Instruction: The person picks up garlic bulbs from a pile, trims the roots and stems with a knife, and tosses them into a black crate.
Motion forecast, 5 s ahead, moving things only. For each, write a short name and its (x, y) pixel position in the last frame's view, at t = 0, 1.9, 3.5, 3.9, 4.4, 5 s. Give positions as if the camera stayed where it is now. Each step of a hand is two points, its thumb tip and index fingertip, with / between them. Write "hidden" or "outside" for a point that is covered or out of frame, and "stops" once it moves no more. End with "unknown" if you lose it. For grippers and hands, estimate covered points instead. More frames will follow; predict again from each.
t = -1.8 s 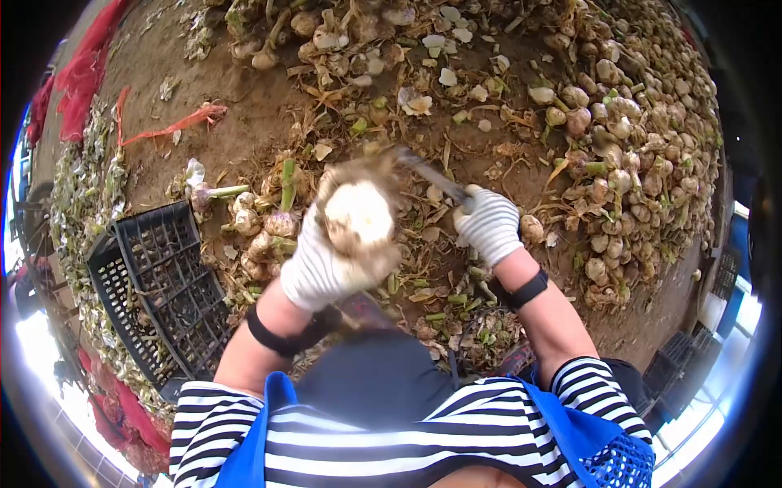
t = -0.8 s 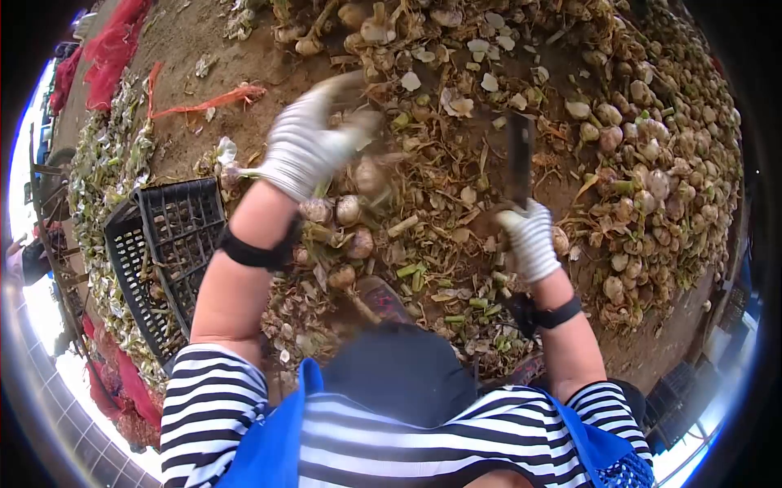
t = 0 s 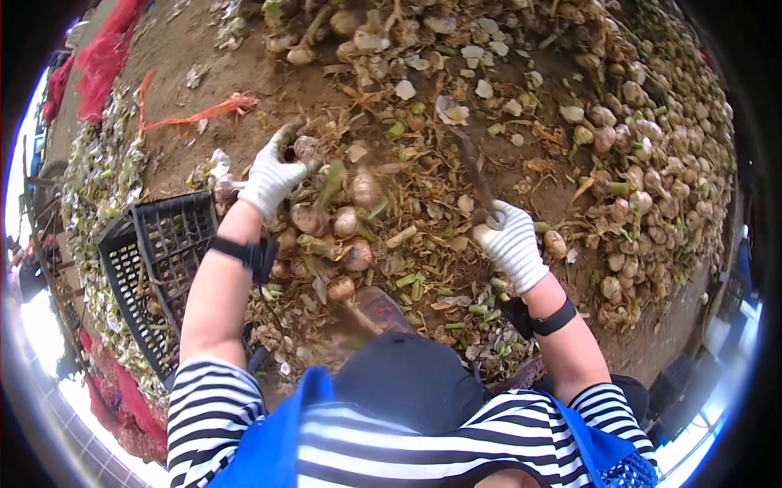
broad-bladed knife: (473, 171) (487, 150) (492, 178) (499, 152) (488, 181) (498, 181)
purplish garlic bulb with long green stem: (309, 218) hidden (401, 212) (413, 163) (685, 156) hidden
left hand: (316, 159)/(306, 129) (340, 88)/(322, 57) (402, 243)/(402, 178) (392, 152)/(407, 147) (542, 136)/(547, 93) (328, 163)/(315, 115)
right hand: (482, 223)/(477, 217) (477, 209)/(467, 199) (516, 216)/(516, 206) (473, 216)/(473, 215) (469, 225)/(471, 218) (492, 232)/(495, 219)

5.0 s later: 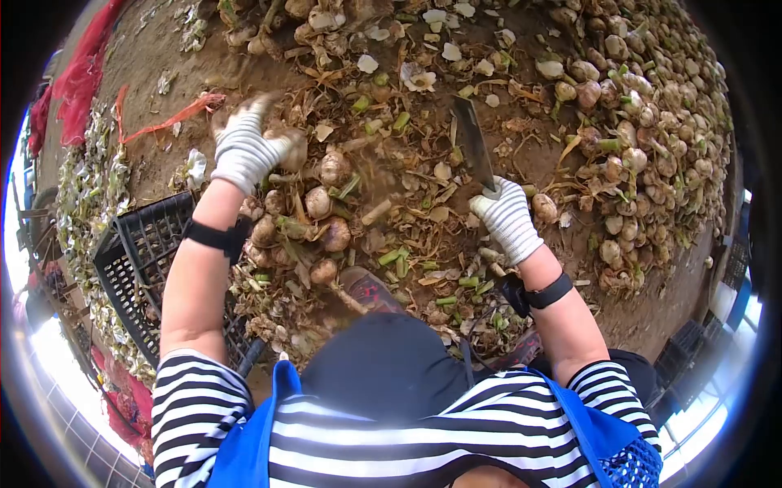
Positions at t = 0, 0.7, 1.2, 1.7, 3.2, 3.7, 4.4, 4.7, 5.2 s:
broad-bladed knife: (473, 144) (379, 186) (447, 173) (363, 189) (453, 137) (404, 160) (422, 159) (469, 130) (420, 149)
large garlic bulb: (288, 149) (355, 144) (387, 219) (369, 155) (527, 43) hidden hidden hidden hidden
garlic bulb with green stem: hidden (310, 146) (310, 146) (310, 146) hidden (342, 142) (374, 185) (342, 138) (349, 183)
left hand: (292, 146)/(274, 101) (354, 190)/(357, 143) (414, 239)/(404, 179) (385, 189)/(386, 150) (304, 19)/(361, 35) (337, 154)/(333, 122) (391, 179)/(378, 148) (378, 155)/(340, 101) (323, 172)/(346, 170)
right hand: (470, 199)/(475, 185) (446, 202)/(451, 193) (471, 197)/(474, 191) (441, 205)/(446, 199) (473, 194)/(479, 177) (463, 194)/(459, 185) (465, 197)/(465, 189) (490, 186)/(489, 181) (452, 214)/(455, 208)

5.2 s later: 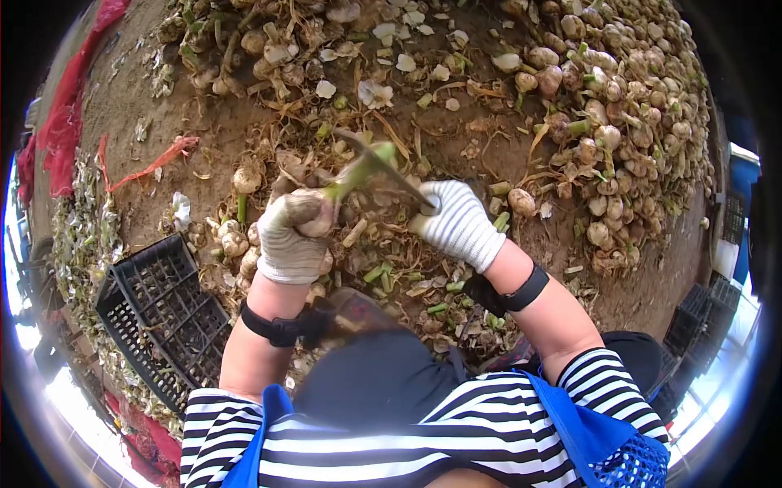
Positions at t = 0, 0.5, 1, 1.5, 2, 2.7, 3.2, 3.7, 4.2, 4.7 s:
broad-bladed knife: (382, 166) (460, 154) (334, 217) (438, 148) (372, 162) (462, 147) (455, 155) (341, 213) (353, 226) (400, 170)
garlic bulb with green stem: (247, 178) (282, 179) (318, 181) (318, 178) (322, 208) hidden hidden hidden hidden hidden
tan garlic bulb: hidden hidden hidden hidden hidden hidden (261, 195) (321, 184) (349, 200) (296, 175)
left hand: (288, 205)/(309, 199) (254, 162)/(212, 149) (307, 175)/(320, 154) (334, 191)/(318, 151) (318, 203)/(329, 179) (299, 266)/(313, 239) (248, 188)/(226, 153) (346, 229)/(337, 178) (382, 238)/(388, 203) (325, 205)/(304, 154)
right hand: (422, 225)/(425, 218) (461, 207)/(457, 200) (406, 218)/(408, 209) (462, 190)/(463, 186) (414, 213)/(417, 213) (462, 199)/(466, 188) (456, 209)/(456, 198) (407, 222)/(408, 213) (406, 231)/(409, 219) (434, 223)/(435, 219)

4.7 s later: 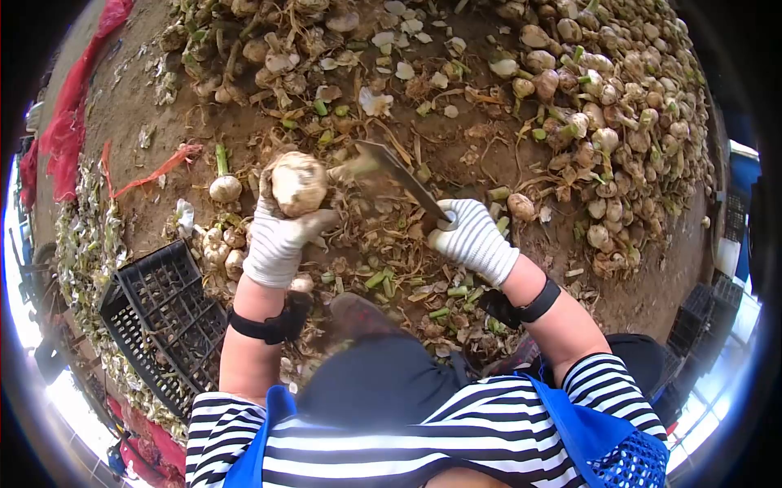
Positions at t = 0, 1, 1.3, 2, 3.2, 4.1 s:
broad-bladed knife: (400, 177) (422, 151) (412, 156) (350, 229) (439, 139) (334, 244)
tan garlic bulb: (298, 183) (584, 36) hidden hidden hidden hidden
pale garlic bulb with green stem: (225, 189) (225, 189) (231, 188) (338, 204) hidden hidden
tan garlic bulb with thick stalk: (258, 234) (258, 234) (258, 234) (258, 234) (258, 234) (339, 208)
left hand: (326, 212)/(306, 162) (262, 92)/(278, 44) (239, 202)/(239, 170) (364, 235)/(355, 209) (279, 179)/(272, 106) (346, 239)/(344, 201)
right hand: (434, 229)/(435, 225) (439, 206)/(437, 197) (439, 201)/(438, 199) (409, 232)/(412, 219) (454, 190)/(448, 182) (402, 240)/(403, 226)

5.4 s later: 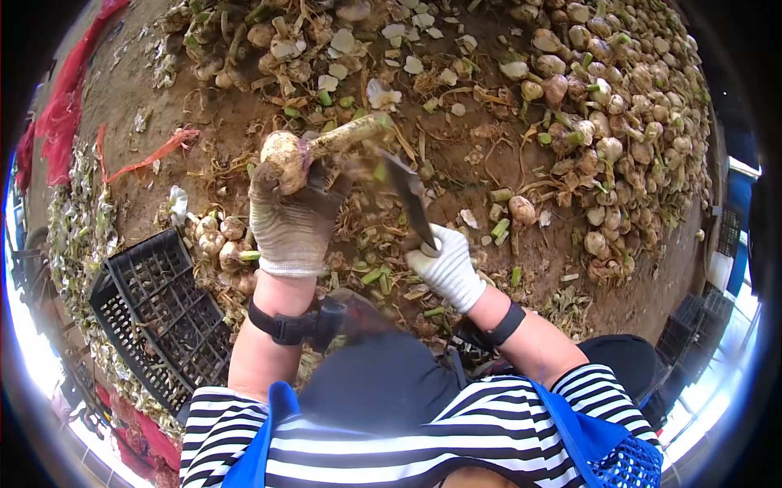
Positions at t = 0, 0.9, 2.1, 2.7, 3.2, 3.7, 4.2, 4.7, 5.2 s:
broad-bladed knife: (407, 195) (341, 207) (432, 155) (318, 237) (320, 251) (374, 191) (381, 211) (419, 167) (312, 238)
tan garlic bulb with thick stalk: (285, 161) (315, 231) hidden hidden hidden hidden hidden hidden hidden
small garlic bulb: (211, 242) (211, 242) (208, 248) (261, 220) (314, 224) (268, 212) (282, 248) hidden hidden
pinkish garlic bulb: (232, 227) (232, 227) (232, 227) (232, 227) (232, 227) (232, 227) (232, 227) (231, 226) (294, 209)
left hand: (252, 169)/(294, 139) (344, 229)/(344, 216) (228, 238)/(193, 237) (281, 240)/(264, 197) (320, 230)/(332, 205) (291, 223)/(285, 197) (306, 226)/(306, 205) (240, 235)/(216, 212) (305, 228)/(302, 194)
right hand: (410, 250)/(409, 244) (399, 230)/(398, 217) (436, 211)/(437, 200) (383, 238)/(385, 230) (377, 248)/(381, 233) (414, 238)/(411, 222) (429, 238)/(433, 230) (437, 213)/(438, 199) (379, 236)/(380, 226)

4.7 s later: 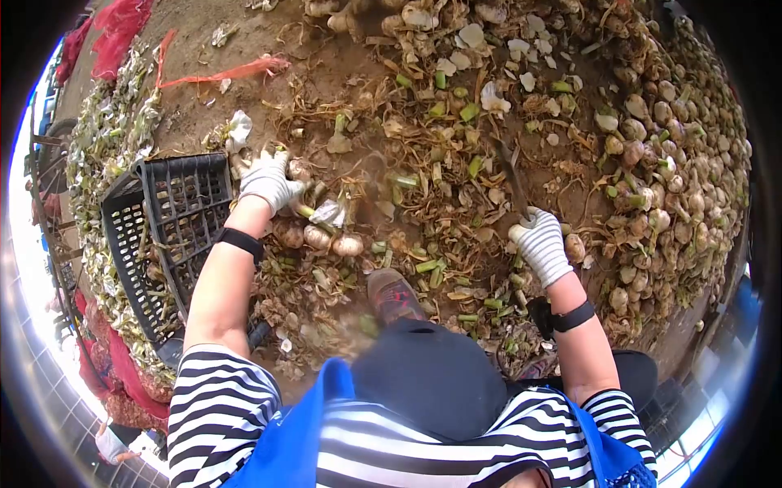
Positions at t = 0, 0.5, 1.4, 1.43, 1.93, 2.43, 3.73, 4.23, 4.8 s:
broad-bladed knife: (510, 178) (413, 211) (507, 164) (492, 182) (450, 190) hidden (504, 184) (469, 190) (473, 180)
pinkish garlic bulb: (297, 171) (395, 175) (376, 169) (375, 169) (422, 225) (357, 178) hidden hidden hidden
garlic bulb with dry stem: (294, 163) (294, 163) (294, 163) (294, 163) (294, 163) (294, 163) (427, 208) (419, 219) hidden
left hand: (306, 184)/(284, 151) (406, 198)/(409, 164) (416, 203)/(374, 133) (412, 201)/(372, 133) (433, 226)/(444, 195) (394, 167)/(383, 153) (427, 233)/(433, 168) (407, 205)/(424, 180) (409, 175)/(402, 138)
right hand: (515, 226)/(515, 214) (479, 231)/(483, 222) (528, 217)/(523, 211) (523, 220)/(518, 213) (493, 236)/(490, 227) (518, 249)/(518, 241) (525, 224)/(525, 220) (497, 239)/(490, 224) (519, 237)/(520, 232)

